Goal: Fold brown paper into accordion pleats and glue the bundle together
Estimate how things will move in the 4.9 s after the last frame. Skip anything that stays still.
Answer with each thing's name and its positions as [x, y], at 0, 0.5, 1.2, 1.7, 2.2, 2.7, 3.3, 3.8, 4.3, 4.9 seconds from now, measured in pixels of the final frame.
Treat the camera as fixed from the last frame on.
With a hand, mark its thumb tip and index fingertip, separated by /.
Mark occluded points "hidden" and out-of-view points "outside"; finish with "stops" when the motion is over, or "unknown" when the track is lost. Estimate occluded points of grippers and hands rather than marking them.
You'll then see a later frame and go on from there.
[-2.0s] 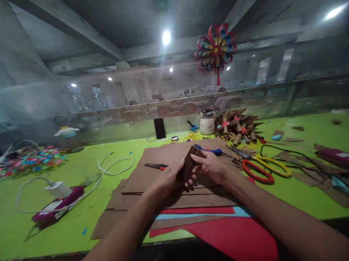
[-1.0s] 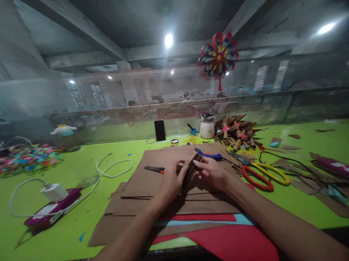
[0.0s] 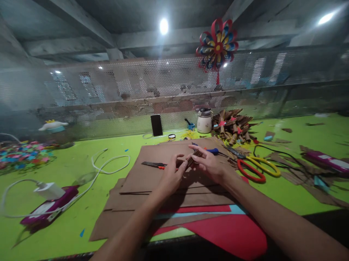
pleated brown paper bundle: [189, 162] [189, 163] [188, 170] [188, 172] [184, 174] [181, 153] [175, 159] [166, 159] [166, 157] [161, 152]
thin yellow string: hidden hidden hidden hidden hidden hidden hidden hidden [185, 130] [178, 167]
left hand: [187, 162]/[186, 157] [190, 163]/[192, 158] [190, 170]/[185, 157] [193, 170]/[192, 166] [191, 176]/[189, 178] [167, 149]/[177, 156] [178, 158]/[183, 161] [168, 157]/[171, 157] [169, 158]/[171, 158] [165, 153]/[166, 154]
right hand: [194, 158]/[190, 147] [193, 159]/[189, 146] [194, 162]/[188, 149] [192, 162]/[189, 153] [195, 169]/[182, 165] [191, 163]/[191, 166] [175, 171]/[178, 176] [186, 132]/[187, 131] [183, 117]/[183, 116] [187, 170]/[186, 176]

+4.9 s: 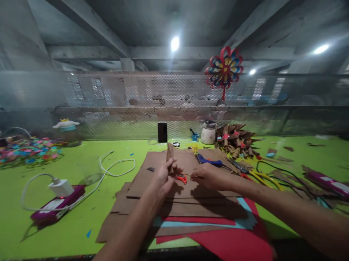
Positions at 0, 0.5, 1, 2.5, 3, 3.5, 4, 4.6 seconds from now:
pleated brown paper bundle: [171, 159] [149, 161] [115, 165] [158, 137] [144, 132] [136, 140] [162, 144] [183, 151]
thin yellow string: [186, 175] [160, 184] [150, 203] [159, 183] [147, 184] [141, 189] hidden hidden
right hand: [195, 178]/[193, 184] [202, 155]/[202, 160] [186, 170]/[187, 178] [195, 141]/[196, 141] [196, 147]/[194, 143] [210, 141]/[212, 138] [209, 136]/[209, 134] [201, 151]/[197, 147]

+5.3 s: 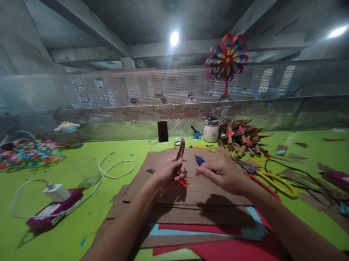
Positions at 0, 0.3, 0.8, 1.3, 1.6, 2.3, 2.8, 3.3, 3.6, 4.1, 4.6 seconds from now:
pleated brown paper bundle: [180, 157] [184, 163] [186, 163] [196, 176] [197, 174] [197, 173] [202, 173] [201, 173] [196, 166] [188, 159] [191, 164]
thin yellow string: [184, 184] [189, 187] [184, 191] [199, 177] [199, 172] [199, 174] [202, 172] [202, 172] [195, 168] [180, 180] [180, 180]
left hand: [184, 161]/[186, 160] [186, 162]/[190, 166] [188, 164]/[192, 167] [200, 175]/[207, 180] [200, 173]/[206, 180] [198, 171]/[205, 181] [203, 177]/[207, 186] [203, 175]/[210, 188] [194, 169]/[200, 179] [184, 161]/[191, 168] [188, 165]/[195, 173]
right hand: [200, 172]/[201, 182] [194, 203]/[203, 204] [192, 196]/[195, 201] [203, 159]/[206, 165] [205, 158]/[209, 163] [202, 156]/[203, 160] [207, 155]/[212, 158] [210, 152]/[214, 159] [212, 153]/[206, 152] [209, 151]/[207, 156] [228, 144]/[228, 147]

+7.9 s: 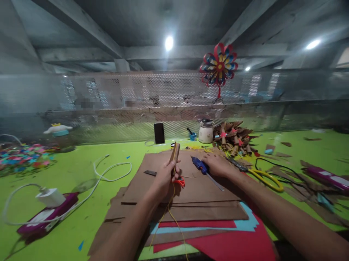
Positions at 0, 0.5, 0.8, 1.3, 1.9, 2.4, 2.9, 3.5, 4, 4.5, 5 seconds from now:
pleated brown paper bundle: [173, 160] [178, 163] [180, 165] [181, 166] [181, 165] [181, 165] [182, 164] [183, 163] [183, 163] [183, 163] [181, 164]
thin yellow string: [171, 202] [170, 208] [172, 209] [172, 211] [171, 212] stops
blue hot glue gun: [208, 160] [212, 152] [207, 157] [205, 161] [206, 159] [207, 157] [208, 155] [210, 152] [212, 151] [212, 150] [208, 157]
left hand: [176, 161]/[180, 162] [181, 164]/[184, 166] [184, 166]/[186, 170] [185, 166]/[187, 169] [184, 167]/[186, 170] [184, 167]/[187, 169] [185, 167]/[187, 169] [186, 166]/[189, 169] [186, 166]/[189, 170] [186, 166]/[189, 169] [183, 166]/[186, 167]

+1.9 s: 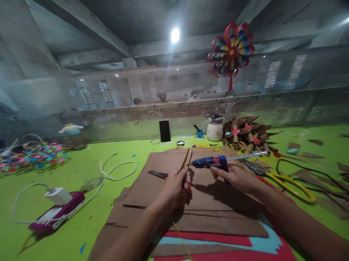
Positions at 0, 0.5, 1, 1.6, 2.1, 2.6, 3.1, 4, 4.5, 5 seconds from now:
blue hot glue gun: [213, 163] [214, 161] [216, 158] [218, 155] [220, 153] [220, 153] [215, 160] [213, 161] [215, 157] [217, 154]
right hand: [213, 169]/[216, 179] [214, 166]/[218, 177] [215, 164]/[219, 175] [217, 161]/[221, 172] [219, 158]/[222, 170] [219, 158]/[222, 170] [215, 165]/[219, 175] [213, 164]/[210, 172] [216, 160]/[211, 165] [218, 156]/[214, 160]

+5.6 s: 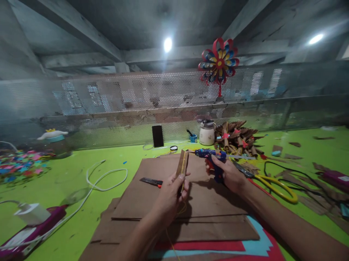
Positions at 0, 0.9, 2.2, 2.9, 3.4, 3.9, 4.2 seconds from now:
pleated brown paper bundle: [182, 170] [185, 171] [194, 173] [195, 180] [195, 178] [196, 177] [197, 180]
thin yellow string: [167, 230] [168, 232] hidden [172, 241] [173, 242] stops
blue hot glue gun: [213, 156] [213, 154] [203, 162] stops
left hand: [186, 174]/[190, 174] [188, 174]/[192, 175] [192, 185]/[197, 182] [197, 181]/[196, 191] [197, 182]/[195, 190] [199, 184]/[196, 191] [198, 185]/[198, 193]
right hand: [213, 157]/[208, 160] [215, 156]/[209, 160] [191, 172]/[196, 154] [197, 167]/[199, 154] [204, 159]/[199, 157] [198, 167]/[199, 154] [203, 161]/[199, 157]

